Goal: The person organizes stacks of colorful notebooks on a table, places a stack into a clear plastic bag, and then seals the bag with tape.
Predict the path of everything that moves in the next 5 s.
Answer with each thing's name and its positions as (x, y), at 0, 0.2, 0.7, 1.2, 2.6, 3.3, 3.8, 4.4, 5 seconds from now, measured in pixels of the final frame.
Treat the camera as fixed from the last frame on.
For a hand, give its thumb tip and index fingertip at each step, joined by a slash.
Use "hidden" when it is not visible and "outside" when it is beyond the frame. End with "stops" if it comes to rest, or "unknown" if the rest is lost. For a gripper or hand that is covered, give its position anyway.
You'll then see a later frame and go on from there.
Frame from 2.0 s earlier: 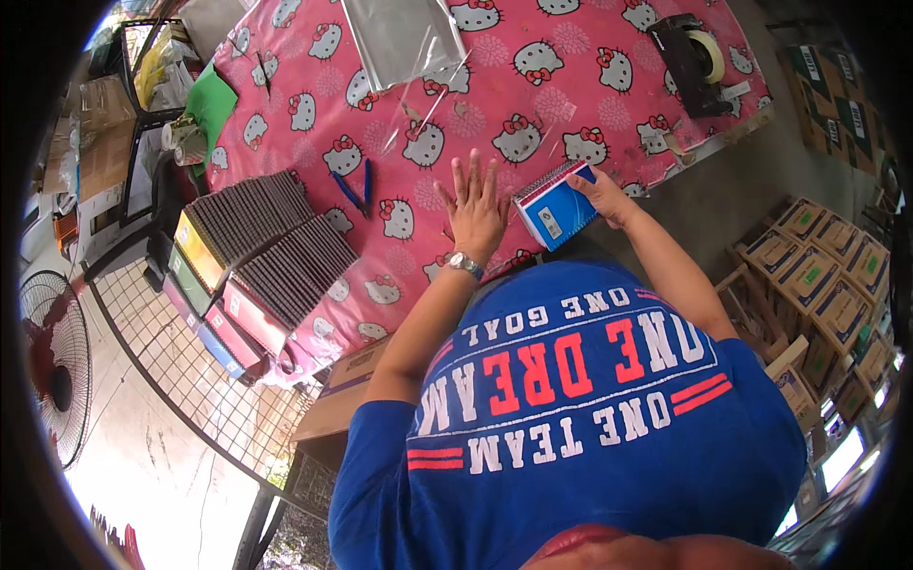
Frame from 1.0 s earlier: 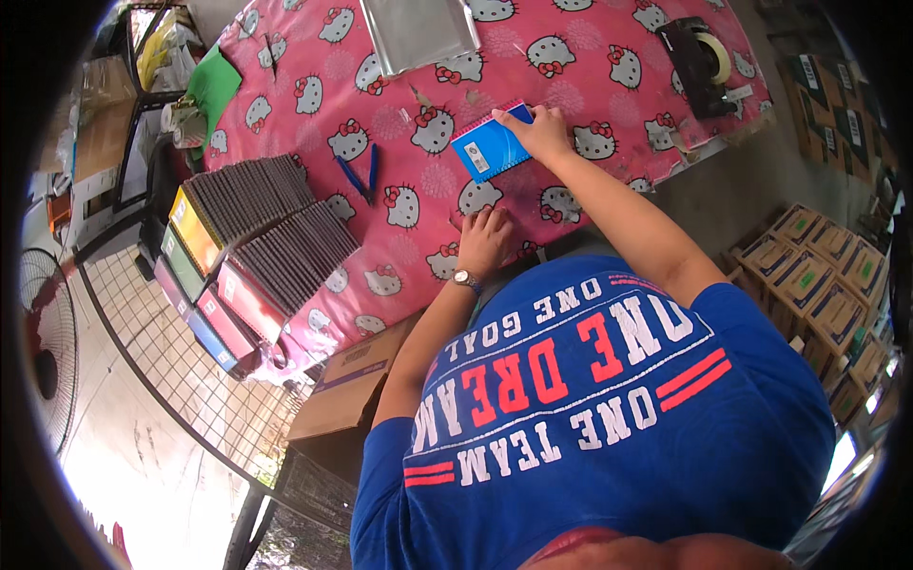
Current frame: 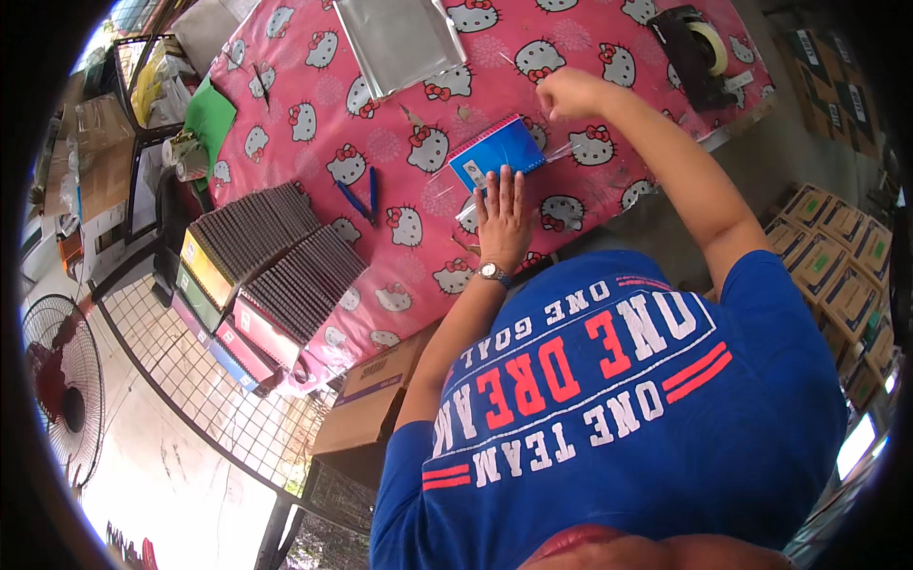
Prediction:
stack of small spiral notebooks: (496, 154) (498, 158) (498, 167) (498, 157) (509, 153) (503, 148) (520, 125) (502, 126) (485, 141)
clear plastic sheet: (496, 151) (496, 155) (495, 164) (495, 151) (505, 144) (502, 138) (525, 116) (507, 119) (491, 134)
black tape dispenser: (693, 56) (693, 56) (693, 56) (693, 56) (693, 56) (693, 56) (693, 56) (701, 40) (599, 2)
left hand: (536, 212)/(517, 174) (535, 213)/(516, 175) (532, 221)/(513, 185) (498, 192)/(491, 170) (540, 210)/(525, 172) (478, 184)/(475, 170) (494, 141)/(495, 132) (486, 149)/(479, 129) (494, 171)/(476, 139)
right hand: (548, 122)/(544, 114) (465, 121)/(472, 116) (457, 139)/(465, 137) (468, 101)/(461, 87) (466, 89)/(450, 77) (511, 147)/(508, 145) (519, 207)/(510, 160) (710, 57)/(734, 47) (616, 40)/(649, 32)

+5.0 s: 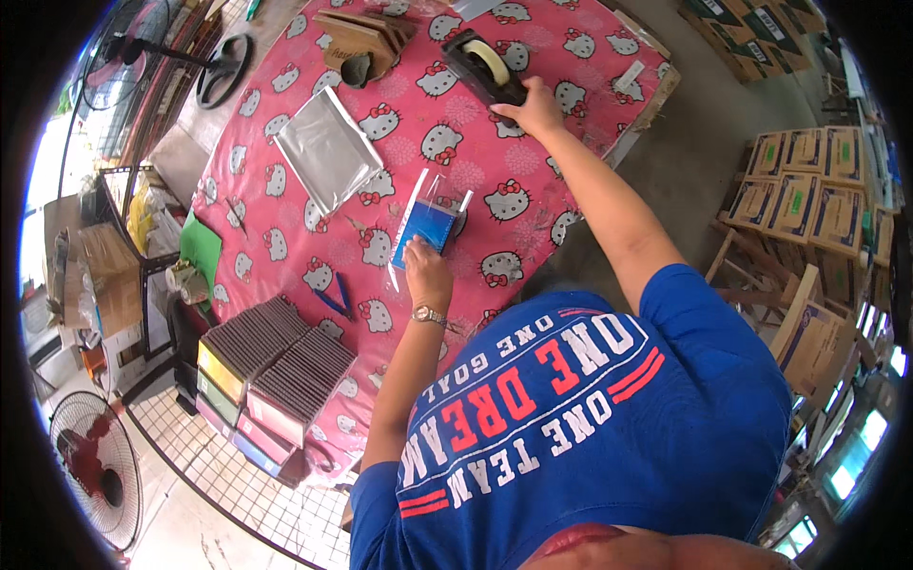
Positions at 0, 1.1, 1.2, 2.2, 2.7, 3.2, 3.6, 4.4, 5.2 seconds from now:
stack of small spiral notebooks: (425, 232) (436, 241) (440, 238) (450, 245) (449, 250) (444, 250) (444, 250) stops
clear plastic sheet: (428, 225) (432, 245) (436, 241) (447, 245) (445, 249) (440, 249) (442, 250) (442, 238) (440, 239)
left hand: (440, 256)/(417, 233) (447, 266)/(434, 240) (448, 264)/(438, 240) (386, 255)/(418, 248) (430, 248)/(438, 231) (420, 246)/(427, 232) (428, 242)/(427, 230) (463, 271)/(452, 250) (481, 286)/(470, 249)
right hand: (508, 105)/(537, 83) (429, 241)/(434, 234) (445, 239)/(449, 227) (474, 199)/(465, 216) (456, 240)/(439, 225) (450, 237)/(440, 228) (448, 233)/(443, 225) (515, 86)/(522, 83) (522, 97)/(521, 99)

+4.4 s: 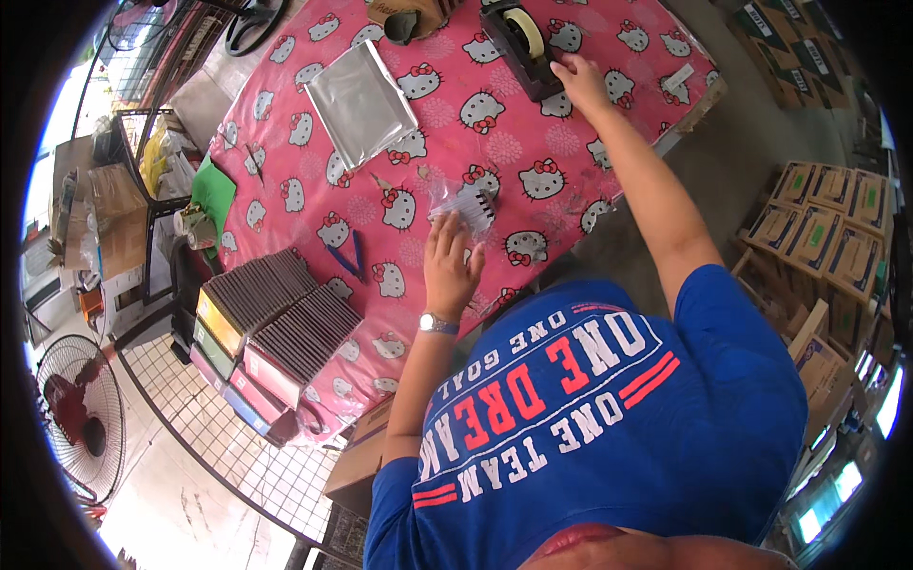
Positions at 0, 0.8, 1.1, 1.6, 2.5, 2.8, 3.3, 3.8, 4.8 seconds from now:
left hand: (479, 245)/(469, 221) (495, 261)/(489, 223) (497, 264)/(490, 226) (489, 258)/(478, 220) (467, 241)/(465, 220) (456, 227)/(453, 214) (449, 227)/(441, 204) (456, 225)/(445, 204) (445, 244)/(419, 218)
right hand: (550, 63)/(557, 61) (556, 75)/(555, 76) (521, 141)/(522, 138) (487, 218)/(498, 194) (482, 240)/(448, 204) (465, 196)/(446, 165) (555, 77)/(552, 79) (447, 218)/(453, 195) (472, 229)/(452, 190)

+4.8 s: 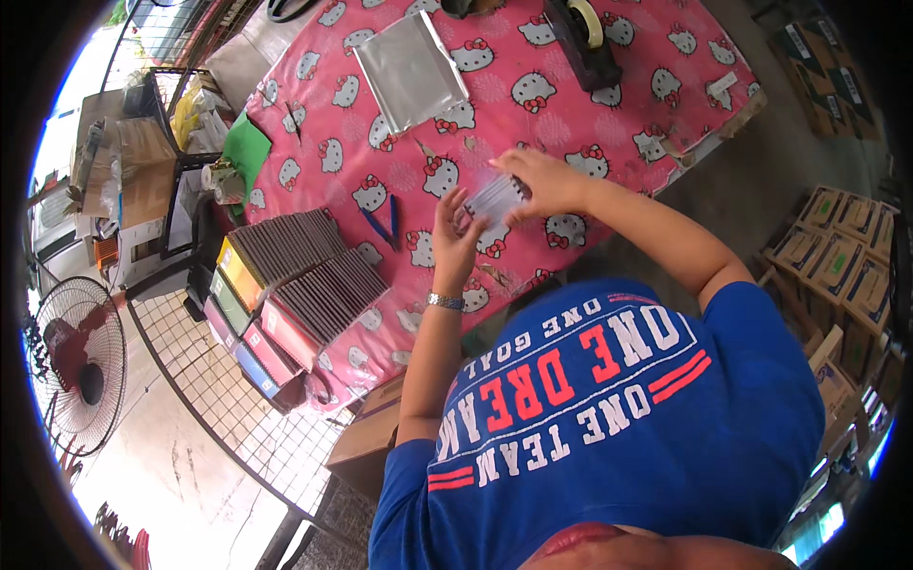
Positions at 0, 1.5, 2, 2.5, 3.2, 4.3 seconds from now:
stack of small spiral notebooks: (496, 201) (487, 205) (488, 207) (489, 212) (499, 221) (500, 215)
clear plastic sheet: (496, 201) (487, 205) (488, 207) (489, 212) (499, 221) (500, 215)
left hand: (482, 218)/(458, 189) (496, 231)/(493, 215) (492, 217)/(480, 201) (482, 218)/(477, 197) (491, 224)/(491, 202) (491, 225)/(488, 194)
right hand: (510, 206)/(494, 165) (507, 222)/(506, 213) (498, 207)/(465, 151) (602, 65)/(600, 68) (492, 209)/(494, 194) (506, 204)/(524, 192)

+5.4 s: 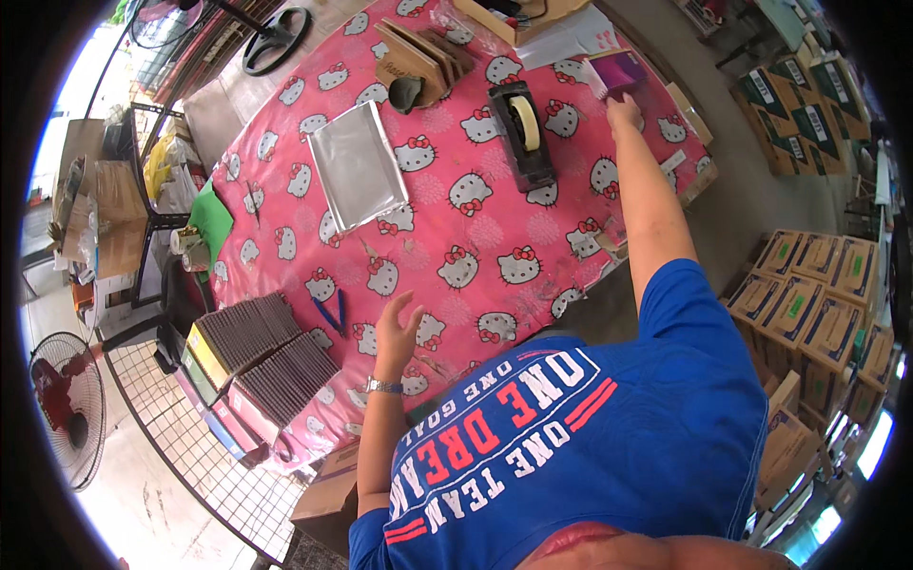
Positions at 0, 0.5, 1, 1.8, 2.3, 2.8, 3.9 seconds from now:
left hand: (417, 312)/(406, 294) (346, 241)/(337, 235) (393, 178)/(372, 172) (321, 188)/(309, 182) (395, 193)/(366, 178) (385, 199)/(373, 191) (381, 216)/(349, 198)
right hand: (604, 94)/(618, 94) (583, 70)/(593, 58) (391, 161)/(401, 158) (392, 159)/(397, 161) (398, 168)/(405, 168) (397, 171)/(405, 171) (411, 163)/(415, 151)

